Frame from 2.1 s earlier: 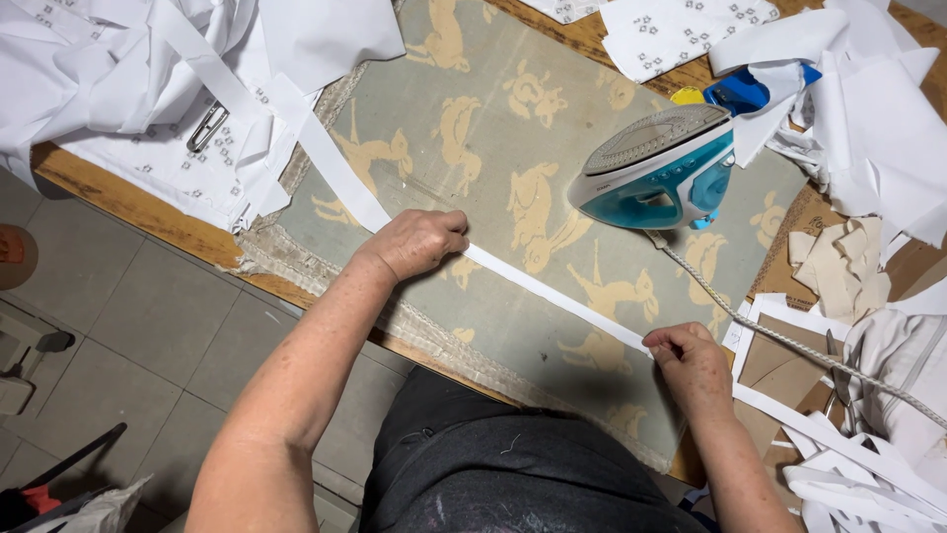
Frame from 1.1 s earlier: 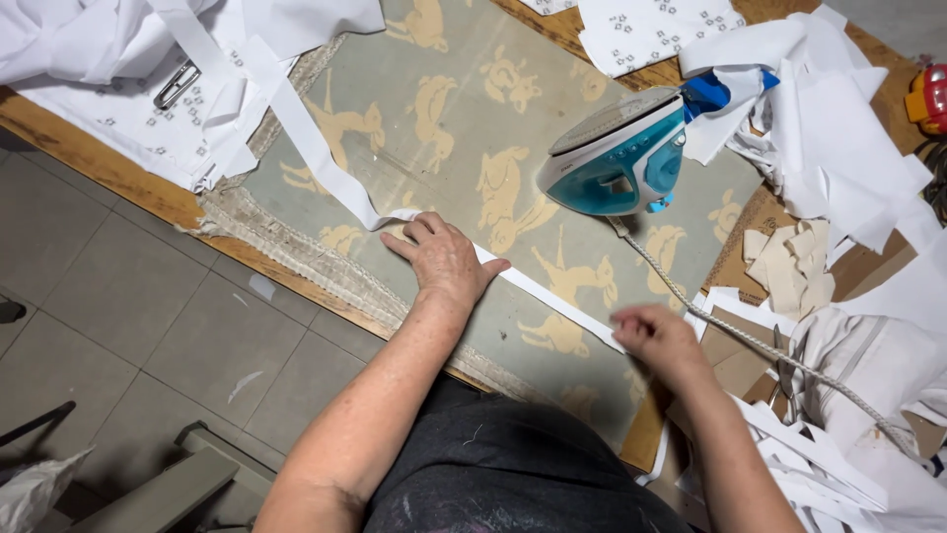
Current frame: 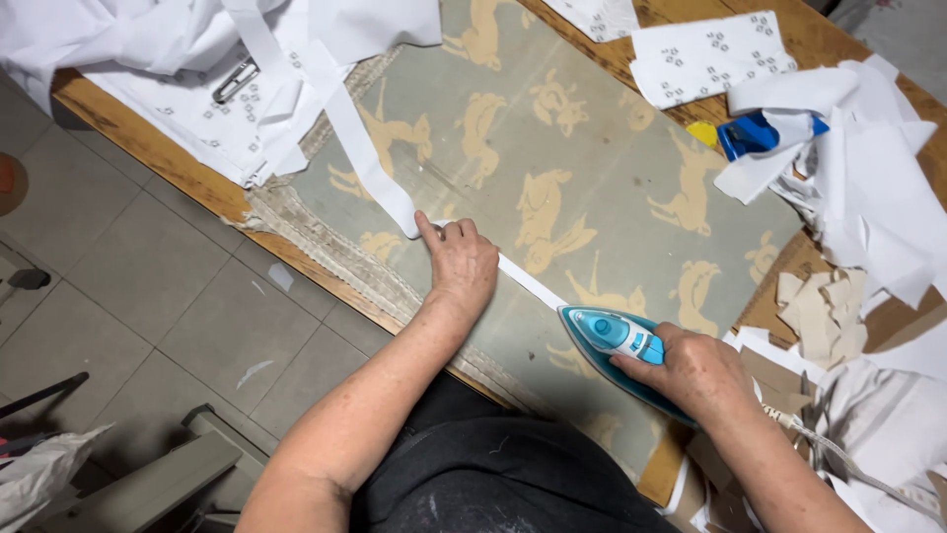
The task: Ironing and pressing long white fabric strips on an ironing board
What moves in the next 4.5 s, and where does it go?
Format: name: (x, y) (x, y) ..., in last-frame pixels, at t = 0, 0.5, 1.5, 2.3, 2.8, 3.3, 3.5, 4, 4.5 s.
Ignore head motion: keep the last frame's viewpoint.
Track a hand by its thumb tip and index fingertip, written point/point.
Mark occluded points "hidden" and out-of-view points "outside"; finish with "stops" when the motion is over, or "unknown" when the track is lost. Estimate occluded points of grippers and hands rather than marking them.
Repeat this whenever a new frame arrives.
teal and white steam iron: (621, 352) (551, 293) (490, 233) (675, 192) (655, 188) stops
long white fabric strip: (525, 278) (477, 240) (445, 219) (494, 251) (518, 272) (615, 356) (617, 355) (600, 346) (599, 351)
left hand: (495, 257)/(468, 246) (455, 230)/(452, 234) (435, 224)/(440, 223) (428, 230)/(438, 217) (426, 234)/(441, 216) (531, 302)/(533, 284) (532, 294)/(541, 274) (548, 298)/(553, 290) (550, 301)/(537, 304)
right hand: (620, 364)/(654, 352) (540, 298)/(579, 287) (473, 231)/(520, 226) (681, 241)/(702, 252) (590, 337)/(601, 353) (830, 529)/(851, 532) (803, 483)/(826, 470) (650, 389)/(653, 378) (649, 397)/(645, 393)

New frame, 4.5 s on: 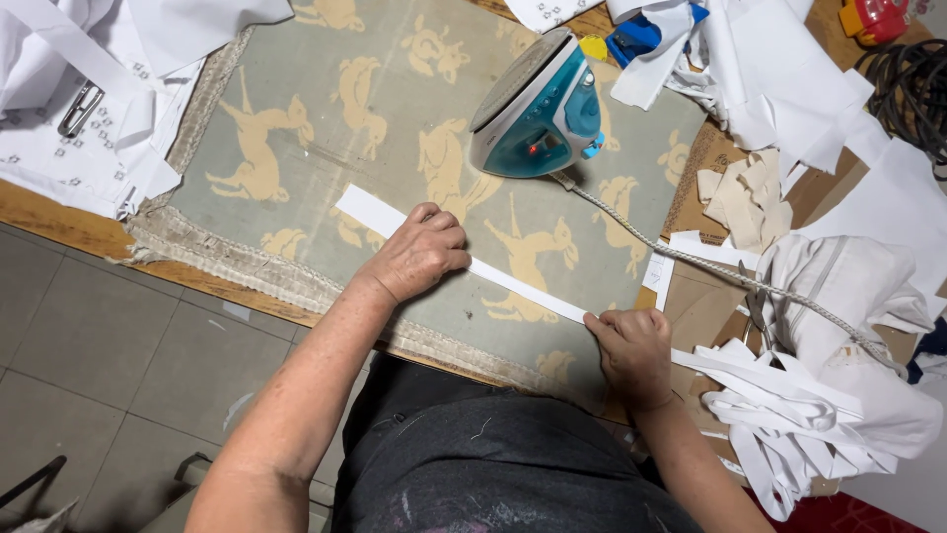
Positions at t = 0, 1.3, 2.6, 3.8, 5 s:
teal and white steam iron: (536, 111) (542, 112) (582, 305) (531, 280) (440, 234)
long white fabric strip: (530, 292) (561, 308) (484, 273) (430, 244) (365, 207)
left hand: (468, 255)/(458, 261) (531, 294)/(483, 275) (455, 265)/(452, 270) (386, 217)/(393, 226) (341, 192)/(339, 198)
right hand: (590, 324)/(585, 321) (541, 154)/(564, 121) (572, 310)/(603, 296) (514, 282)/(556, 271) (410, 236)/(459, 226)

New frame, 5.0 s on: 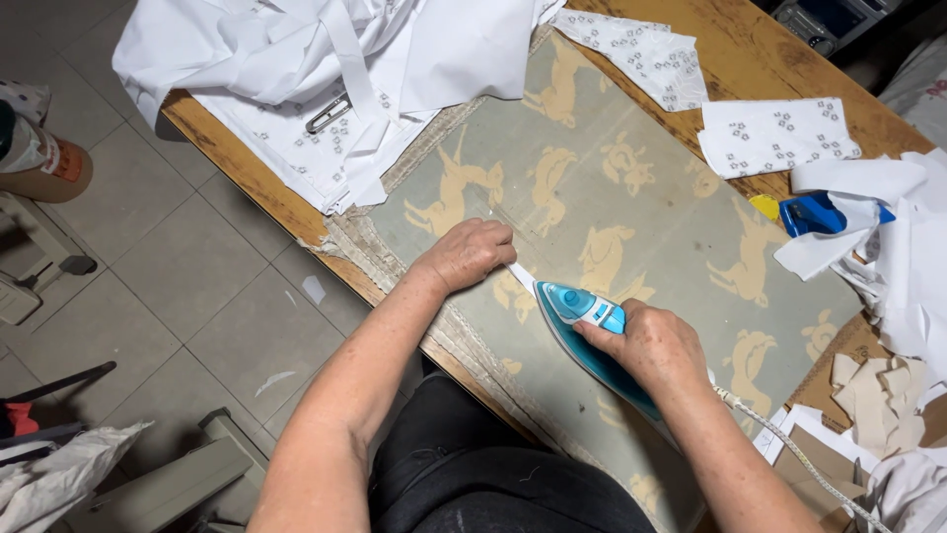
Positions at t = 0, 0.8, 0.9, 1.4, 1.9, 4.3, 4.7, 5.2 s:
teal and white steam iron: (592, 332) (557, 292) (552, 289) (530, 266) (593, 214) (677, 265) stops
long white fabric strip: (524, 277) (499, 251) (499, 251) (499, 251) (499, 251) (523, 299) (556, 307) (555, 341)
left hand: (506, 256)/(502, 261) (451, 250)/(466, 224) (442, 260)/(452, 234) (477, 361)/(493, 352) (543, 422)/(554, 420) (432, 158)/(438, 125) (503, 235)/(519, 231) (386, 148)/(401, 144)
right hand: (580, 331)/(619, 334) (543, 291)/(587, 294) (539, 286)/(583, 289) (513, 255)/(559, 259) (608, 216)/(621, 219) (573, 395)/(581, 378) (593, 384)/(603, 369) (750, 519)/(754, 511)

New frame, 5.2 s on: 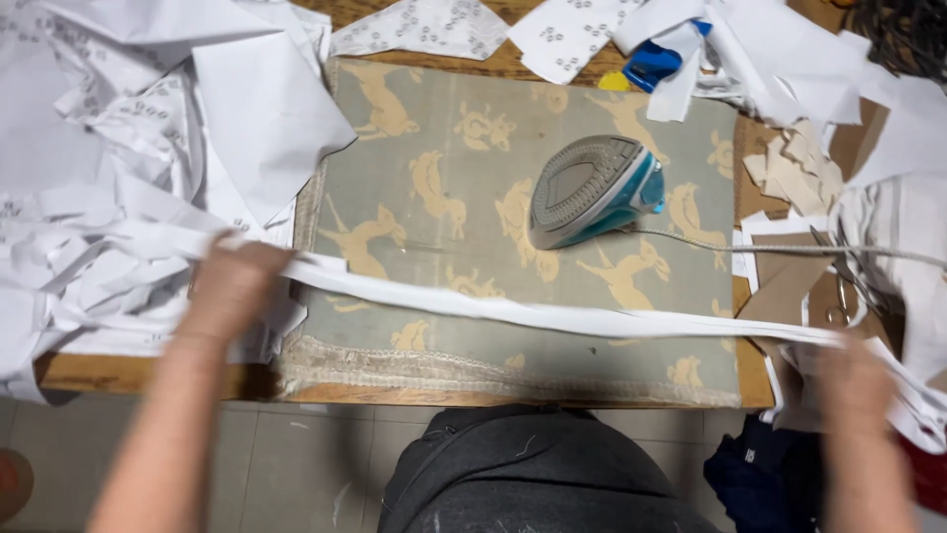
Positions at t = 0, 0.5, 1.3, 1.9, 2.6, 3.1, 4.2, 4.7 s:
long white fabric strip: (547, 315) (592, 312) (544, 291) (592, 303) (613, 303) (593, 297) (596, 306) (603, 307)
left hand: (289, 267)/(299, 254) (549, 329)/(552, 294) (509, 337)/(525, 316) (565, 298)/(559, 298) (587, 297)/(581, 297) (589, 301)/(581, 285) (588, 294)/(585, 303) (589, 295)/(587, 304)
right hand: (785, 331)/(783, 321) (857, 293)/(887, 265) (839, 339)/(843, 337) (636, 319)/(631, 308) (645, 310)/(645, 304) (605, 298)/(605, 287) (608, 300)/(606, 297) (621, 303)/(613, 301)

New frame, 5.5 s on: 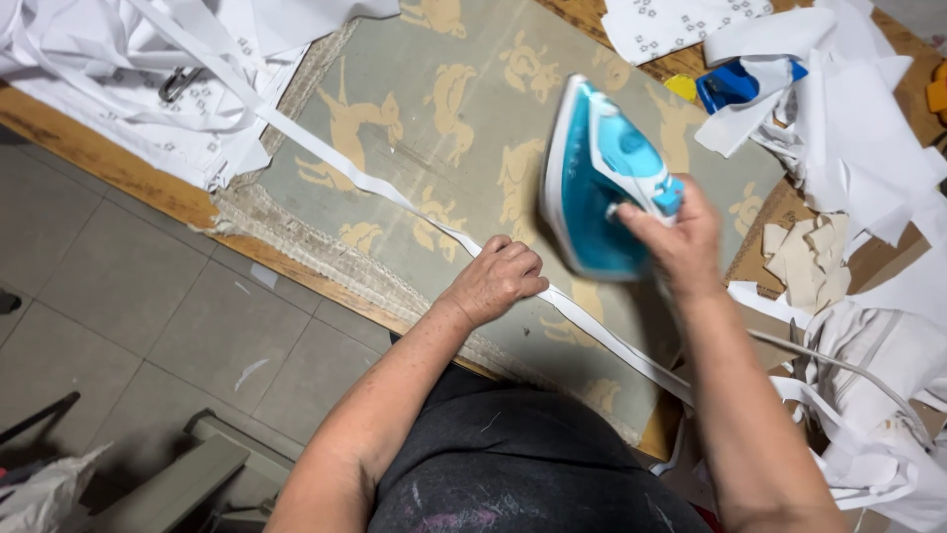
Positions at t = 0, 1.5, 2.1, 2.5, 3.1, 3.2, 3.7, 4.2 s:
teal and white steam iron: (607, 181) (620, 307) (604, 297) (600, 295) (587, 286) (583, 283) (564, 269) (545, 263)
long white fabric strip: (570, 309) (542, 291) (525, 282) (514, 276) (506, 273) (504, 271) (494, 267) (483, 264)
left hand: (539, 277)/(533, 285) (521, 268)/(515, 273) (501, 269)/(500, 266) (483, 247)/(481, 248) (481, 242)/(469, 249) (479, 241)/(469, 247) (464, 236)/(453, 228) (438, 226)/(437, 223)
right hand: (610, 216)/(639, 197) (619, 315)/(652, 296) (604, 307)/(637, 285) (600, 305)/(631, 282) (584, 294)/(617, 271) (581, 292)/(615, 268) (562, 279)/(596, 253) (542, 270)/(577, 246)

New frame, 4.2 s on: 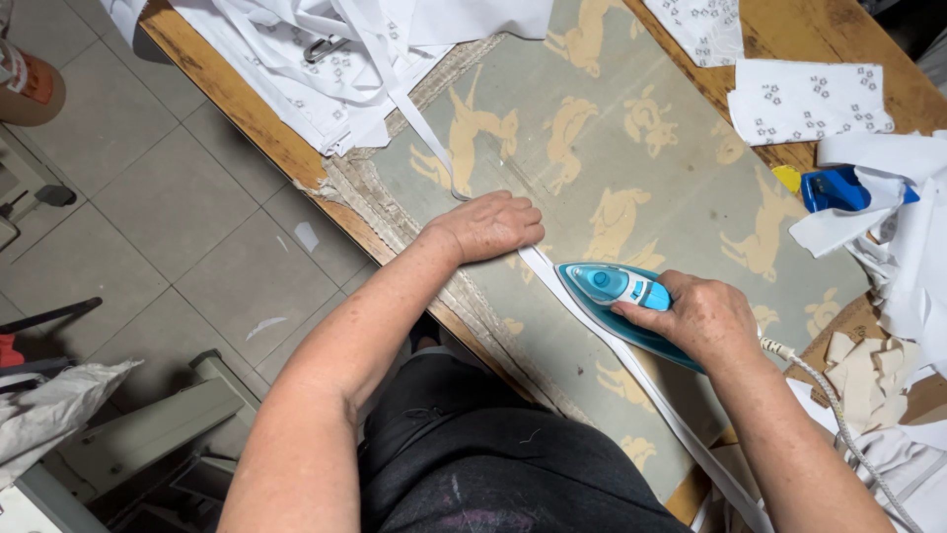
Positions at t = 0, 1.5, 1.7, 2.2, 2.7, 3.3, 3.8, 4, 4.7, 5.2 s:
teal and white steam iron: (621, 306) (574, 252) (565, 246) (553, 233) (546, 216) (592, 161) (740, 242) (735, 229) stops
long white fabric strip: (556, 290) (525, 255) (521, 252) (516, 246) (514, 237) (542, 257) (571, 293) (560, 276) (646, 369) (614, 327)
left hand: (522, 242)/(524, 239) (483, 192)/(480, 197) (481, 191)/(473, 196) (475, 188)/(470, 193) (459, 169)/(459, 164) (447, 165)/(448, 165) (441, 162)/(449, 161) (444, 160)/(446, 159) (600, 321)/(622, 322) (542, 240)/(540, 240)
right hand: (622, 314)/(659, 300) (574, 259)/(610, 243) (567, 252)/(603, 236) (554, 239)/(591, 224) (547, 220)/(585, 204) (596, 161)/(633, 162) (734, 298)/(746, 315) (643, 352)/(666, 368) (809, 523)/(820, 505) (673, 405)/(683, 394)

